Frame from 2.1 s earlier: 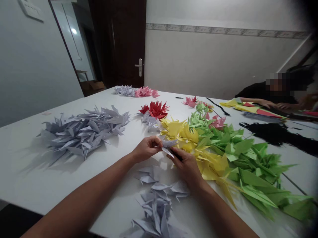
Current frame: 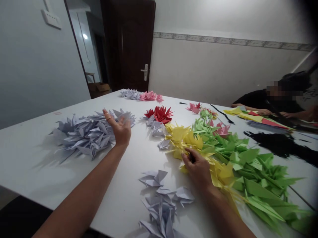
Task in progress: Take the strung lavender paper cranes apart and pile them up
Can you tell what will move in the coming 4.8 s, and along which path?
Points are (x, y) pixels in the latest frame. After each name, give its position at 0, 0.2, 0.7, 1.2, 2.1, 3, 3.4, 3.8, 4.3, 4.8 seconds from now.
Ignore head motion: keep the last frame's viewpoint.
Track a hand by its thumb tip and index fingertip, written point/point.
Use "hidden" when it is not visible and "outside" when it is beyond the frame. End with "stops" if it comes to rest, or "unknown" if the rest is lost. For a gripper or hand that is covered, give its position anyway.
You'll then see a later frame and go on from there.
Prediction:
small black thread snips: (190, 156) (188, 156) (185, 159) (186, 156) (184, 159) (182, 159) (194, 154) (192, 156) (187, 157) (182, 161)
yellow paper crane: hidden (175, 150) (173, 150) (170, 148) (168, 145) (171, 148) (122, 123) (120, 141) stops
lavender paper crane: (164, 144) (164, 144) (164, 144) (164, 144) (164, 144) (164, 144) (164, 144) (160, 143) (158, 137) (173, 149)
left hand: (131, 120)/(106, 109) (145, 131)/(142, 118) (168, 152)/(171, 151) (169, 144)/(167, 140) (166, 142)/(163, 140) (172, 150)/(169, 145) (138, 124)/(138, 124) (159, 151)/(166, 141) (162, 143)/(158, 135) (176, 157)/(170, 148)
right hand: (184, 154)/(183, 149) (183, 155)/(181, 148) (179, 156)/(176, 156) (180, 154)/(178, 148) (176, 156)/(175, 151) (175, 157)/(174, 154) (188, 151)/(188, 148) (185, 152)/(185, 149) (180, 155)/(178, 148) (175, 157)/(173, 152)

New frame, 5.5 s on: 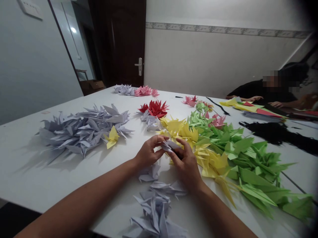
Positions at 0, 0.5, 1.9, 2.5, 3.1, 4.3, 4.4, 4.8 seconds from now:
small black thread snips: (178, 153) (178, 153) (182, 148) (177, 151) (173, 152) (176, 152) stops
lavender paper crane: (170, 145) (164, 137) (121, 123) (128, 128) (128, 128) (128, 128) (128, 128) hidden
yellow paper crane: (164, 140) (164, 140) (164, 140) (165, 140) (166, 141) (162, 137) (158, 133) (135, 122)
left hand: (169, 151)/(166, 145) (166, 142)/(159, 135) (143, 129)/(128, 111) (165, 148)/(167, 144) (164, 145)/(165, 145) (162, 136)/(156, 136) (157, 132)/(152, 133) (134, 123)/(132, 124)
right hand: (169, 150)/(174, 140) (170, 149)/(177, 137) (176, 146)/(176, 143) (170, 150)/(170, 146) (167, 152)/(168, 152) (168, 151)/(168, 149) (169, 150)/(169, 148) (170, 151)/(170, 147)

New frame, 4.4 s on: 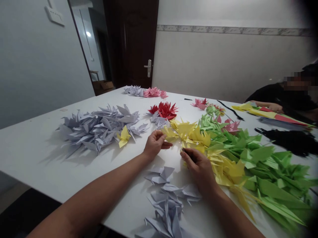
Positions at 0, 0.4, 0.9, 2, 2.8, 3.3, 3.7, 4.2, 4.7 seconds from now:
small black thread snips: (188, 155) (189, 154) (191, 154) (195, 152) (197, 151) (200, 151) (200, 151) (197, 150) (198, 153)
yellow paper crane: (124, 138) (124, 138) (124, 138) hidden (145, 141) stops
yellow paper crane: (170, 134) (147, 122) (160, 144) stops
lavender paper crane: hidden hidden hidden hidden (174, 188) (179, 176) (169, 166) (169, 157) (180, 138)
lavender paper crane: hidden hidden (181, 237) (181, 237) (181, 237) (190, 211) stops
left hand: (169, 133)/(163, 134) (146, 123)/(143, 124) (154, 132)/(150, 128) unknown
right hand: (181, 152)/(180, 150) (182, 153)/(182, 150) (184, 152)/(183, 148) (190, 149)/(187, 147) (192, 149)/(188, 147) (195, 147)/(191, 145) (194, 148)/(190, 147) (191, 148)/(189, 146) (192, 149)/(190, 145)

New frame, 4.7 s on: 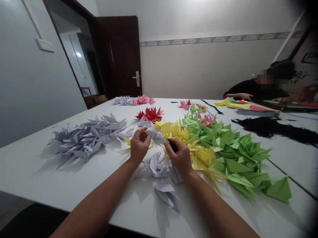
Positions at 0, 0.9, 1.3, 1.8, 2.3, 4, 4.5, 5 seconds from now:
small black thread snips: (172, 145) (165, 151) (168, 149) (169, 148) (169, 144) hidden hidden hidden
lavender paper crane: (156, 136) (155, 142) (160, 142) (159, 141) (153, 137) (99, 128) (100, 141) (102, 157)
left hand: (152, 134)/(148, 128) (154, 139)/(151, 133) (157, 142)/(155, 136) (156, 140)/(154, 137) (146, 133)/(142, 132) (106, 130)/(101, 125) (119, 128)/(117, 118) (155, 146)/(158, 144)
right hand: (166, 143)/(166, 140) (158, 150)/(161, 150) (162, 148)/(166, 151) (162, 147)/(166, 149) (165, 143)/(166, 144) (161, 146)/(165, 146) (164, 144)/(167, 144) (165, 143)/(168, 143)

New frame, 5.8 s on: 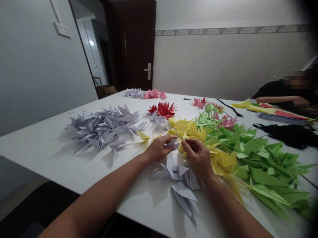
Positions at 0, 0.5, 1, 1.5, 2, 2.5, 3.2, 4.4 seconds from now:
small black thread snips: hidden (183, 148) (182, 149) (187, 143) (179, 146) (180, 147) (187, 146) (187, 144)
lavender paper crane: (171, 143) (167, 131) (171, 137) (172, 135) (174, 137) (174, 138) (160, 123) hidden
left hand: (176, 149)/(179, 139) (171, 136)/(163, 127) (175, 139)/(168, 130) (174, 142)/(171, 139) (170, 146)/(173, 144) (172, 144)/(175, 141) (155, 127)/(157, 121) (172, 180)/(181, 169)
right hand: (182, 142)/(184, 143) (176, 147)/(178, 147) (175, 148)/(175, 149) (182, 143)/(182, 140) (176, 149)/(176, 148) (176, 148)/(175, 146) (180, 144)/(181, 142) (183, 142)/(184, 141)

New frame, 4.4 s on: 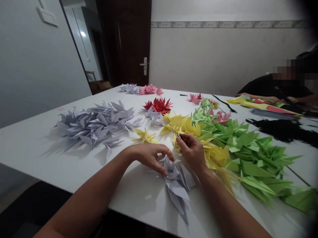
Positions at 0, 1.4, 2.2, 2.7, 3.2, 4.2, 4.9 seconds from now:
small black thread snips: (182, 139) (179, 141) (177, 146) (179, 142) (184, 139) stops
lavender paper crane: (167, 165) (166, 137) (164, 130) (166, 128) (120, 112) hidden hidden
lavender paper crane: hidden (173, 163) (173, 163) (173, 163) (173, 163) (173, 166) (172, 154)
left hand: (166, 176)/(175, 164) (172, 140)/(170, 136) (162, 127)/(165, 130) (162, 123)/(157, 126) (132, 113)/(124, 110) (164, 166)/(174, 168) (170, 153)/(174, 153)
right hand: (177, 138)/(179, 137) (174, 141)/(173, 137) (171, 144)/(171, 138) (173, 142)/(174, 138) (178, 138)/(180, 137) stops

